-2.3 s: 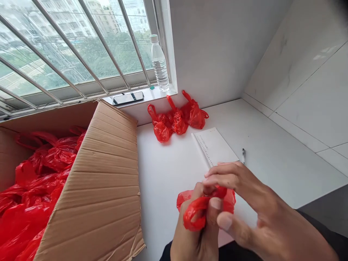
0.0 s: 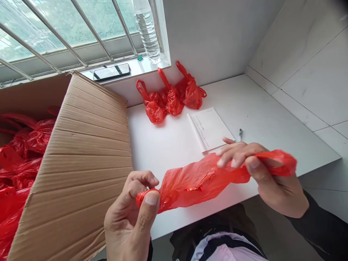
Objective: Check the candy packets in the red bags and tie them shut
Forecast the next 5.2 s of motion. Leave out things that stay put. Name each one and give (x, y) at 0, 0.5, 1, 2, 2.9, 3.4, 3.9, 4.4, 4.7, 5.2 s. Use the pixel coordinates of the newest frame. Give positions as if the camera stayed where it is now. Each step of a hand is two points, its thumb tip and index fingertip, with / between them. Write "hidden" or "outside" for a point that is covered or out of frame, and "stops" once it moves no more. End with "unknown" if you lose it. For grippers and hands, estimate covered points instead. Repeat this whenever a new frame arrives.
red plastic bag of candy packets: (196, 183) (204, 190) (211, 184) (200, 190) (196, 188) (193, 185) (196, 183) (200, 185) (200, 186) (198, 190)
left hand: (151, 188)/(149, 215) (197, 185)/(209, 179) (191, 193)/(203, 199) (193, 175)/(204, 180) (187, 176)/(189, 168) (160, 166)/(171, 169) (189, 178)/(185, 163) (180, 172)/(191, 167) (198, 182)/(203, 187) (188, 180)/(197, 172)
right hand: (243, 163)/(233, 173) (204, 189)/(203, 186) (213, 176)/(220, 164) (212, 197)/(208, 195) (195, 180)/(186, 165) (211, 150)/(208, 152) (195, 177)/(192, 183) (206, 177)/(206, 177) (203, 194)/(192, 172) (197, 179)/(185, 164)

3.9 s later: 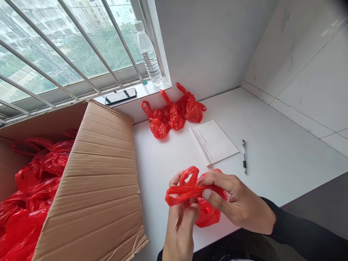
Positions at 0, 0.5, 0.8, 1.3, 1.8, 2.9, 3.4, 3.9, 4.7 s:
red plastic bag of candy packets: (204, 201) (208, 202) (208, 203) (207, 208) (204, 203) (210, 201) (204, 198) (205, 196) (202, 191)
left hand: (197, 196)/(192, 179) (187, 190)/(198, 183) (205, 200)/(211, 205) (195, 197)/(204, 189) (193, 198)/(199, 183) (194, 185)/(208, 188) (196, 188)/(196, 192) (190, 188)/(195, 171) (179, 201)/(194, 189)
right hand: (202, 194)/(200, 200) (213, 194)/(212, 194) (212, 213)/(199, 189) (204, 196)/(192, 180) (203, 186)/(200, 187) (203, 186)/(206, 180) (200, 197)/(192, 176) (200, 174)/(199, 179) (216, 165)/(218, 172)

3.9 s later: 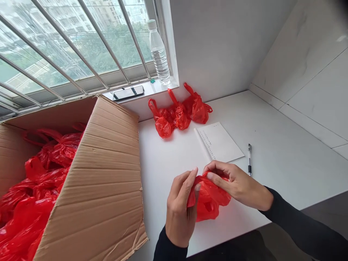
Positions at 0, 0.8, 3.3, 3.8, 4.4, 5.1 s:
red plastic bag of candy packets: (208, 197) (204, 192) (31, 156) stops
red plastic bag of candy packets: (164, 125) (164, 125) (164, 125) (164, 125) (161, 139) (210, 201)
left hand: (193, 188)/(201, 171) (182, 200)/(197, 190) outside unknown
right hand: (205, 174)/(204, 180) (221, 167)/(223, 174) unknown

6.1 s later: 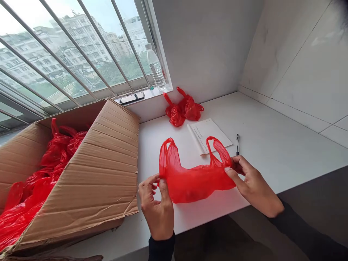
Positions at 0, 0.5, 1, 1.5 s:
red plastic bag of candy packets: (193, 181) (197, 181) (185, 186) (187, 189)
left hand: (163, 179)/(162, 175) (167, 188)/(167, 186) (173, 191)/(168, 192) (172, 199)/(163, 193)
right hand: (226, 166)/(226, 168) (236, 173)/(236, 158) (202, 187)/(209, 202) (208, 187)/(192, 178)

